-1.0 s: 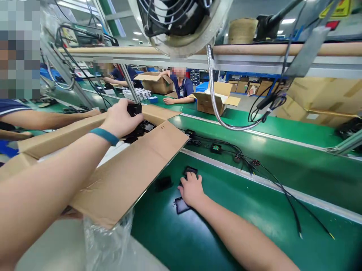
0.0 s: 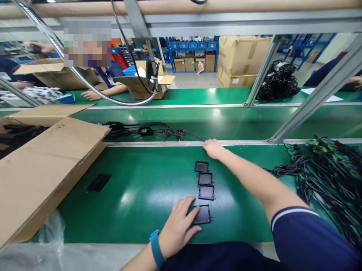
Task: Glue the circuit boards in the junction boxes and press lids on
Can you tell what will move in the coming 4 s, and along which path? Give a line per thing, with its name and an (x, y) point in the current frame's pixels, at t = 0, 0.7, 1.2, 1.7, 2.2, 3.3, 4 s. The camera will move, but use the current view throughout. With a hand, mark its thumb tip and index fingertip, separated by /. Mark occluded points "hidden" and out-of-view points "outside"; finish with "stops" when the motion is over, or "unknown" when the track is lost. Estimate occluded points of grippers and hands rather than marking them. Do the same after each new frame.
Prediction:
black plastic junction box: (99, 182) (148, 160) (206, 153) (208, 150) stops
black plastic junction box: (206, 193) (205, 195) (215, 187) stops
black plastic junction box: (202, 215) (207, 205) stops
left hand: (193, 221)/(195, 206) (151, 164)/(151, 161) (209, 159)/(205, 153) (243, 153)/(235, 152) (299, 156)/(285, 156) (298, 163)/(282, 166) (306, 170)/(288, 162)
right hand: (207, 148)/(205, 148) (204, 210)/(196, 194) (276, 165)/(275, 164) (299, 163)/(302, 156) (291, 180)/(299, 171) (306, 175)/(294, 173) (294, 179)/(300, 186)

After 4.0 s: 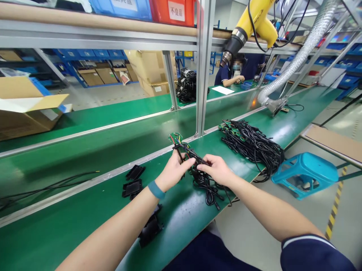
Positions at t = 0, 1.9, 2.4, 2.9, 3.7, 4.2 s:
round green circuit board with black cables: hidden (223, 128) (142, 79) (123, 208) (128, 211) (125, 173)
round green circuit board with black cables: hidden (222, 141) (138, 107) (124, 223) (138, 220) (139, 220)
round green circuit board with black cables: hidden (221, 159) (94, 144) (120, 246) (134, 238) (136, 239)
round green circuit board with black cables: hidden (217, 188) hidden outside (117, 263) (122, 257)
round green circuit board with black cables: hidden (214, 220) hidden outside outside outside
left hand: (196, 158)/(190, 155) (256, 205)/(252, 154) (171, 186)/(146, 186) outside/(88, 261) (125, 213)/(123, 222) (118, 179)/(117, 183)
right hand: (197, 167)/(205, 169) (247, 141)/(247, 155) (200, 125)/(195, 142) unknown

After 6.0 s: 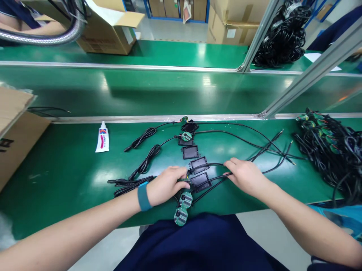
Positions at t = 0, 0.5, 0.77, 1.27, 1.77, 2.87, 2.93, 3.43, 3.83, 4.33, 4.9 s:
round green circuit board with black cables: (187, 176) (188, 148) (182, 153) (182, 153) (182, 153) (182, 153) (182, 153) (182, 153) (184, 155) (185, 158) (187, 159)
round green circuit board with black cables: (186, 199) (186, 199) (181, 198) (183, 201) (184, 191) (188, 154) (187, 155) (193, 170) stops
left hand: (188, 182)/(181, 182) (189, 154)/(184, 151) (186, 223)/(180, 203) (186, 220)/(179, 202) (183, 219)/(179, 201) (172, 165)/(170, 167) (168, 162)/(168, 164) (158, 173)/(162, 166) (138, 171)/(135, 165) (137, 159)/(137, 156) (112, 164)/(127, 158)
right hand: (228, 173)/(227, 170) (204, 180)/(214, 176) (178, 202)/(188, 188) (179, 204)/(184, 191) (182, 199)/(188, 192) unknown

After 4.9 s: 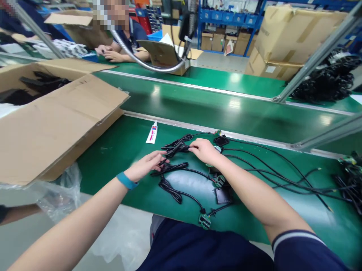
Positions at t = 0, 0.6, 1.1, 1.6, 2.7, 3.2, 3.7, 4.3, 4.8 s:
round green circuit board with black cables: (218, 133) (218, 133) (218, 133) (218, 133) (222, 139) (211, 136) (167, 124) (214, 135) (224, 138)
round green circuit board with black cables: (214, 169) (208, 160) stops
round green circuit board with black cables: (205, 221) (205, 221) (224, 207) (222, 197) stops
white glue tube: (152, 133) (152, 133) (152, 133) (152, 133) (152, 133) (152, 133) (152, 133) (178, 118) (258, 127)
left hand: (163, 154)/(167, 153) (196, 223)/(202, 203) (221, 202)/(213, 202) (220, 196)/(212, 197) (213, 139)/(216, 140) (244, 188)/(244, 134) (112, 153)/(161, 195) (168, 123)/(171, 132) (224, 139)/(221, 138)
right hand: (189, 148)/(189, 150) (233, 193)/(235, 188) (295, 212)/(289, 210) (307, 183)/(324, 188) (239, 144)/(239, 144) unknown

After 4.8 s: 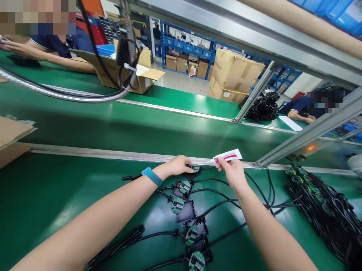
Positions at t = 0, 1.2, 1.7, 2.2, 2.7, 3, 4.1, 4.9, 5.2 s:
white glue tube: (227, 157) (203, 162) (200, 161) (196, 160) (201, 159) (204, 159) (195, 184) (191, 183) (194, 184)
left hand: (195, 172)/(192, 168) (194, 173)/(198, 169) (192, 174)/(198, 167) (191, 173)/(196, 168) (191, 172)/(197, 166) (191, 172)/(197, 166) (171, 197)/(169, 200) (174, 204)/(175, 204) (174, 205)/(176, 204)
right hand: (218, 158)/(217, 161) (198, 164)/(201, 168) (195, 163)/(199, 168) (191, 164)/(196, 168) (196, 163)/(201, 167) (199, 162)/(205, 168) (187, 187)/(185, 188) (184, 186)/(181, 188) (188, 188)/(185, 190)

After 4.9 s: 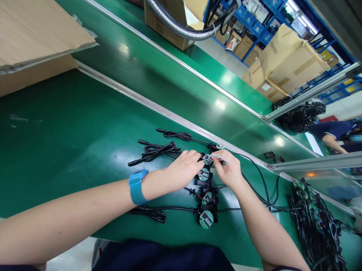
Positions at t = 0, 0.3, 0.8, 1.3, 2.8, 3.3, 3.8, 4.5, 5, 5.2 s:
round green circuit board with black cables: (204, 174) (204, 174) (204, 174) (204, 174) (211, 180) (214, 183) (214, 184) (211, 186) (206, 184) (207, 184)
white glue tube: (218, 157) (221, 160) (217, 157) (217, 159) (258, 166) (235, 164) (234, 165) (238, 173) (246, 193) (234, 196)
left hand: (198, 169)/(198, 169) (197, 170)/(198, 170) (198, 172)/(197, 170) (198, 171)/(197, 171) (205, 177)/(207, 179) (204, 179)/(206, 183) (204, 181)/(205, 184) (206, 180)/(204, 181) (201, 176)/(200, 178) (202, 177)/(199, 179)
right hand: (214, 158)/(210, 158) (217, 161)/(214, 161) (211, 157)/(207, 159) (212, 159)/(209, 160) (251, 162)/(248, 165) (230, 161)/(230, 162) (229, 162)/(230, 163) (233, 169)/(233, 170) (239, 189)/(235, 187) (225, 195)/(224, 193)

